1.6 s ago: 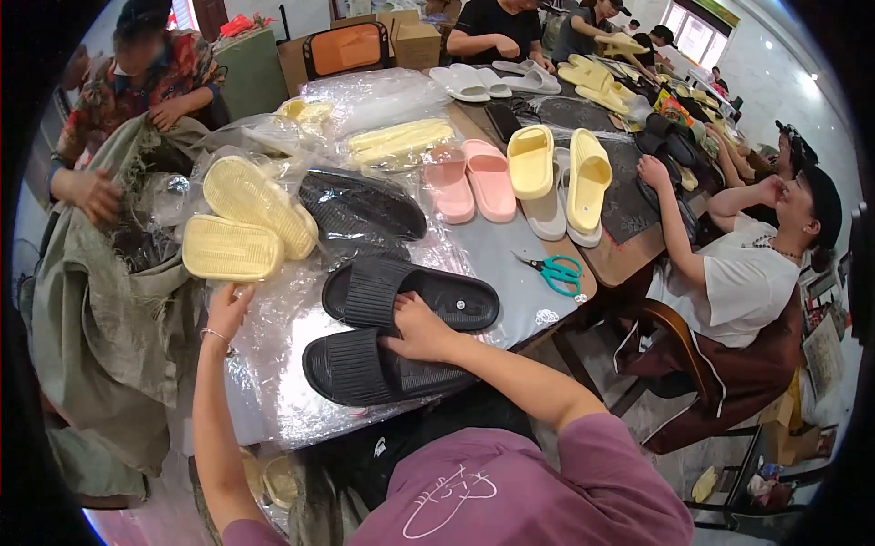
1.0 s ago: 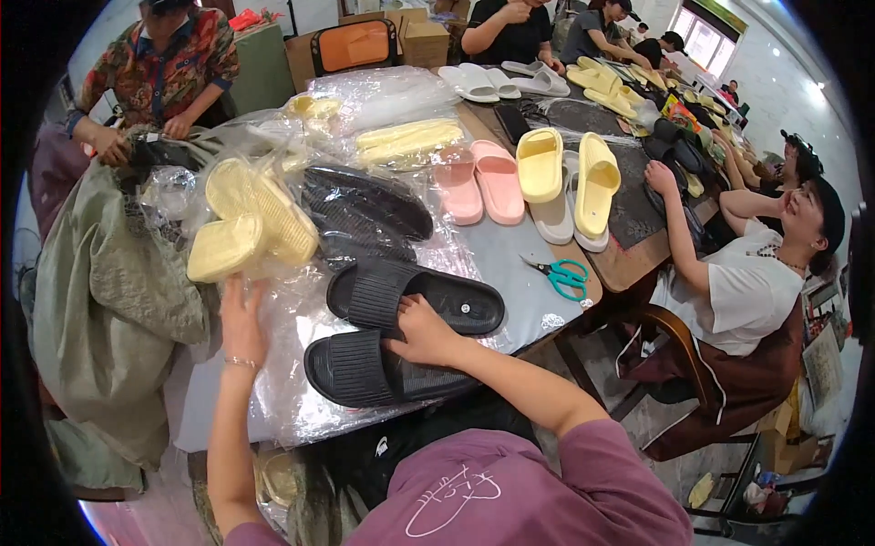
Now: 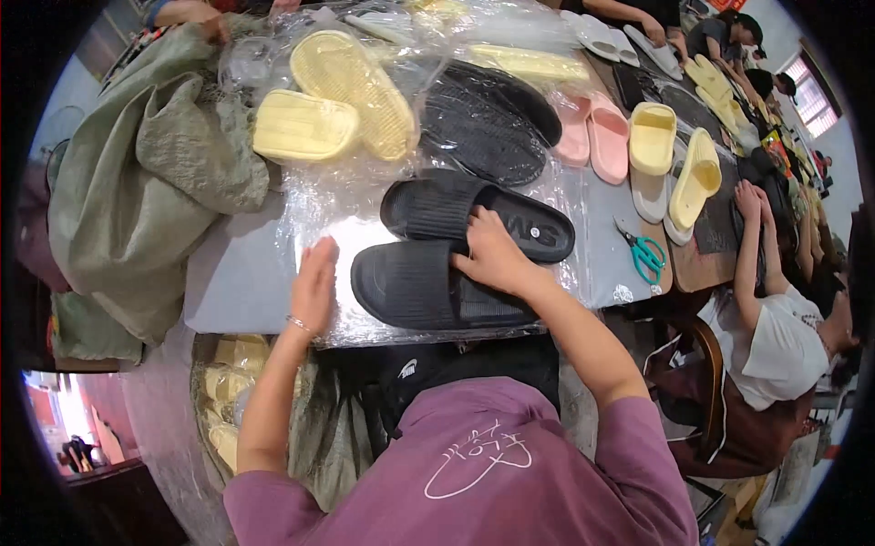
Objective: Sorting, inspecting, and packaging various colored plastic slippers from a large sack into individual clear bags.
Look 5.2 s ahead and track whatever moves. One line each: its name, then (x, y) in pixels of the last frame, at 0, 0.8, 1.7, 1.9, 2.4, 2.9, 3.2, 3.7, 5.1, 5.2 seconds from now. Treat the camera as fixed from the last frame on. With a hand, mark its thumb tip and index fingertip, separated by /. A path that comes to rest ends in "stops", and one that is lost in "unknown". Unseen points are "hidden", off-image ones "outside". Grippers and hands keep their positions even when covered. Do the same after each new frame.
pair of black slippers: (454, 250) (470, 258) (488, 261) (490, 260) (487, 261) (497, 262) (583, 244) (663, 175) (681, 175) (681, 175)
left hand: (328, 265)/(330, 241) (453, 254)/(450, 202) (450, 251)/(445, 201) (446, 250)/(443, 200) (444, 247)/(443, 201) (385, 255)/(390, 228) (398, 272)/(395, 235) (397, 276)/(391, 242) (403, 261)/(389, 221) (404, 252)/(389, 203)
right hand: (455, 259)/(450, 229) (536, 236)/(540, 231) (566, 244)/(570, 236) (631, 281)/(636, 277) (616, 278)/(631, 263) (477, 261)/(482, 250) (576, 245)/(582, 230) (669, 161)/(681, 163) unknown

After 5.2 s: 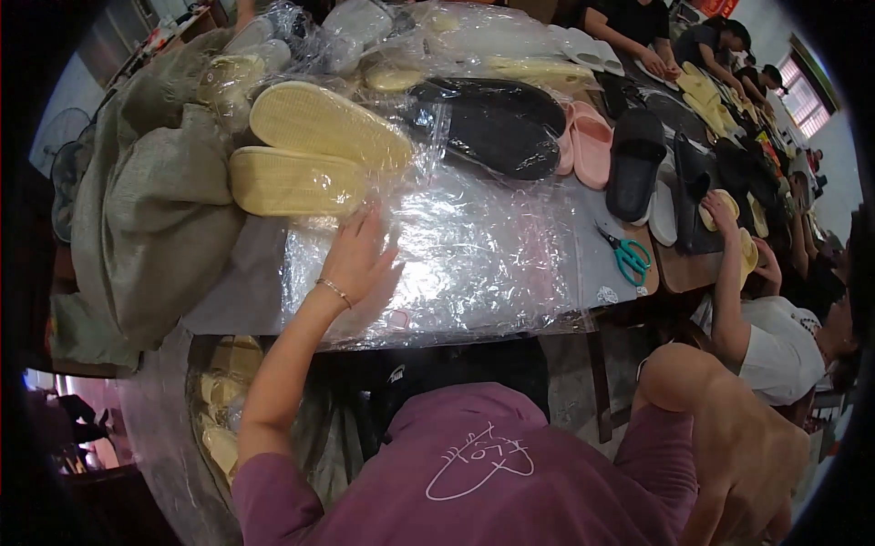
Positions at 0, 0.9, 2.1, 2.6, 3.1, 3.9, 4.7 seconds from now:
pair of yellow slippers: (314, 154) (309, 158) (465, 240) (461, 239) (461, 242) (506, 131) (438, 218)
clear plastic bag: (331, 156) (319, 157) (471, 232) (471, 236) (477, 237) (528, 176) (437, 225)
left hand: (391, 256)/(377, 209) (396, 280)/(389, 234) (327, 154)/(328, 164) (359, 241)/(347, 211) (376, 274)/(356, 224) (375, 279)/(364, 229) (346, 213)/(346, 213)

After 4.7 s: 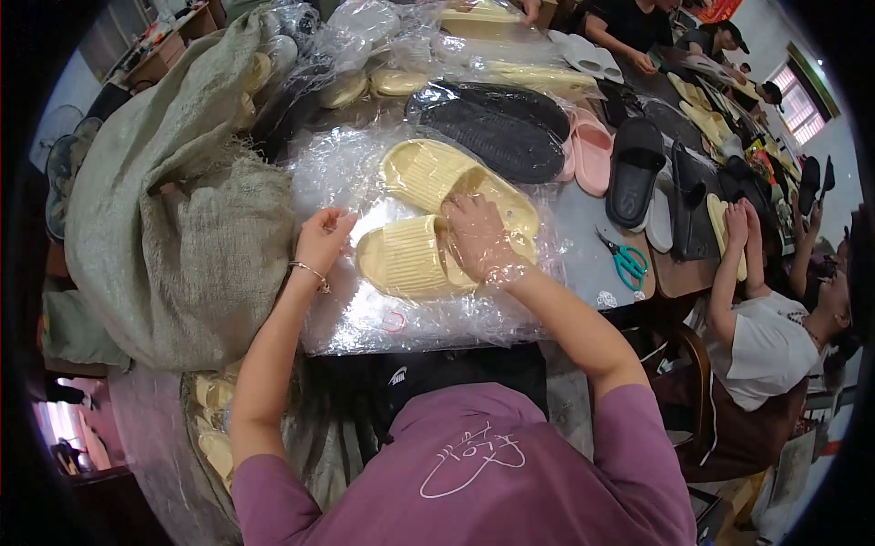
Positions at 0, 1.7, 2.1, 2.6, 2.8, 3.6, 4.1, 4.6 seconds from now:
pair of yellow slippers: (444, 222) (486, 244) (488, 247) (458, 231) (393, 238) (460, 245) stops
clear plastic bag: (444, 229) (374, 218) (405, 217) (413, 229) stops
small round white sticker: hidden hidden (555, 258) (486, 235) (455, 225) (524, 243) stops
left hand: (351, 215)/(349, 214) (358, 177)/(331, 157) (361, 169)/(350, 169) (361, 293)/(356, 266) (353, 310)/(343, 276) unknown
right hand: (444, 232)/(445, 207) (501, 252)/(505, 233) (498, 256)/(501, 242) (470, 239)/(466, 224) (385, 239)/(389, 230) (528, 223)/(524, 215) (550, 241)/(550, 236) (529, 251)/(529, 247)

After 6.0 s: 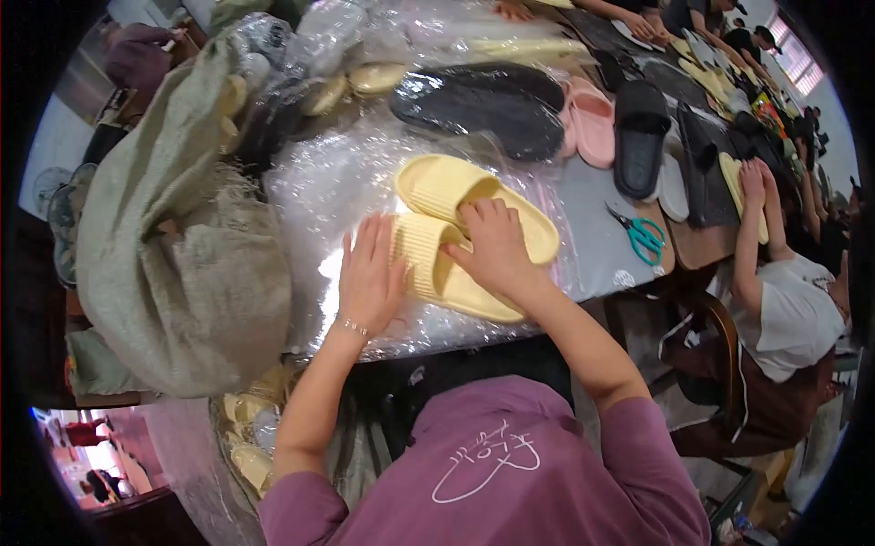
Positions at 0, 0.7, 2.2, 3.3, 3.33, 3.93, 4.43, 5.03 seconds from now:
pair of yellow slippers: (462, 238) (508, 224) (566, 229) (506, 230) (509, 231) (507, 241) (691, 156) (685, 159)
left hand: (401, 264)/(382, 219) (370, 220)/(359, 183) unknown
right hand: (457, 244)/(466, 220) (517, 228)/(515, 217) (719, 203)/(712, 205) (488, 224)/(489, 214) (486, 221)/(485, 214) (482, 243)/(482, 230) (688, 155)/(693, 154) (542, 107)/(548, 102)

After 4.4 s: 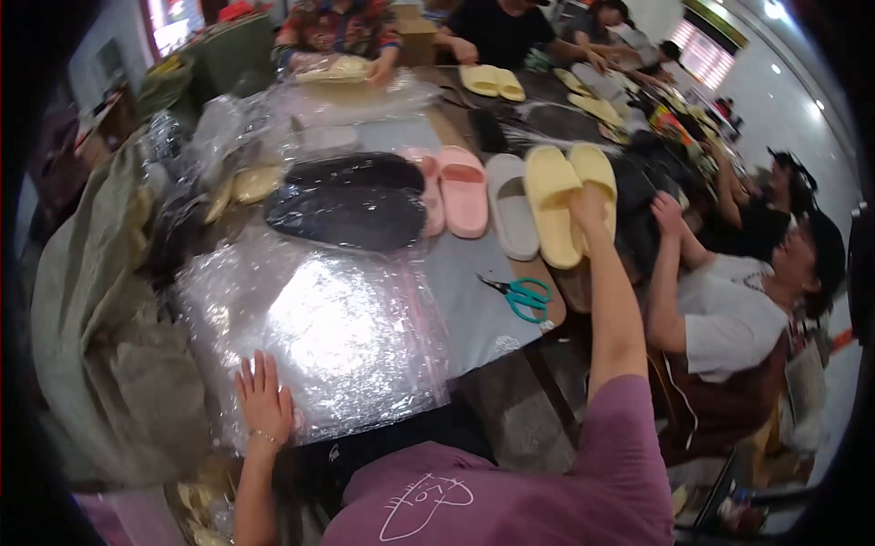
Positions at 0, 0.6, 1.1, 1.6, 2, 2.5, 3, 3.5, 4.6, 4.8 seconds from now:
pair of black slippers: (347, 201) (351, 206) (371, 216) (350, 332) (350, 332) (336, 325) (342, 333) (589, 209) (371, 304) (361, 309)
clear plastic bag: (347, 198) (355, 205) (385, 209) (347, 327) (356, 325) (348, 317) (350, 323) (315, 326) (297, 328) (292, 319)
right hand: (573, 196)/(580, 193) (410, 189)/(420, 180) (380, 114)/(409, 113) (415, 264)/(426, 258) (456, 298)/(442, 327) (351, 329)/(349, 298) (378, 316)/(345, 295) (623, 230)/(624, 213) (362, 309)/(367, 272) (352, 311)/(360, 274)

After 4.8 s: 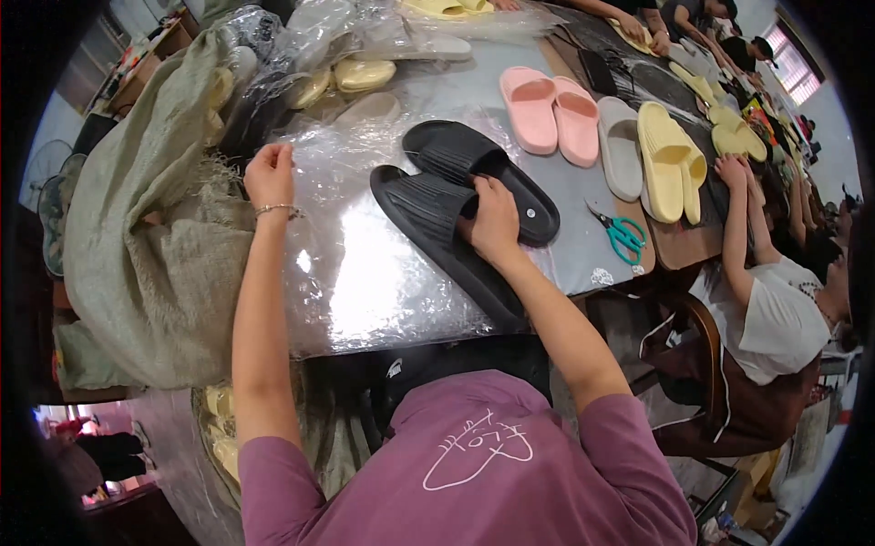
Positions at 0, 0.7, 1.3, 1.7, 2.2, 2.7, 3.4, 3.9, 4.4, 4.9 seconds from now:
pair of black slippers: (462, 216) (390, 239) (454, 240) (454, 235) (436, 232) (415, 248) (416, 253) (407, 257) (396, 256) (646, 142)
clear plastic bag: (376, 218) (405, 223) (405, 223) (402, 233) (400, 223) stops
small round white sticker: (530, 213) (446, 207) (506, 224) (506, 224) (504, 225) (470, 217) hidden hidden hidden hidden
left hand: (290, 144)/(291, 150) (335, 305)/(318, 267) (318, 235)/(314, 203) (288, 189)/(262, 168) (337, 271)/(318, 225) (325, 259)/(313, 226) (325, 263)/(313, 230) (316, 262)/(309, 229) (316, 269)/(308, 236) (327, 264)/(314, 228)
right hand: (456, 215)/(473, 178) (388, 242)/(378, 218) (465, 265)/(471, 225) (567, 282)/(578, 271) (436, 244)/(431, 223) (485, 218)/(478, 198) (474, 223)/(477, 217) (600, 281)/(604, 276) (407, 267)/(397, 229) (676, 131)/(683, 131)

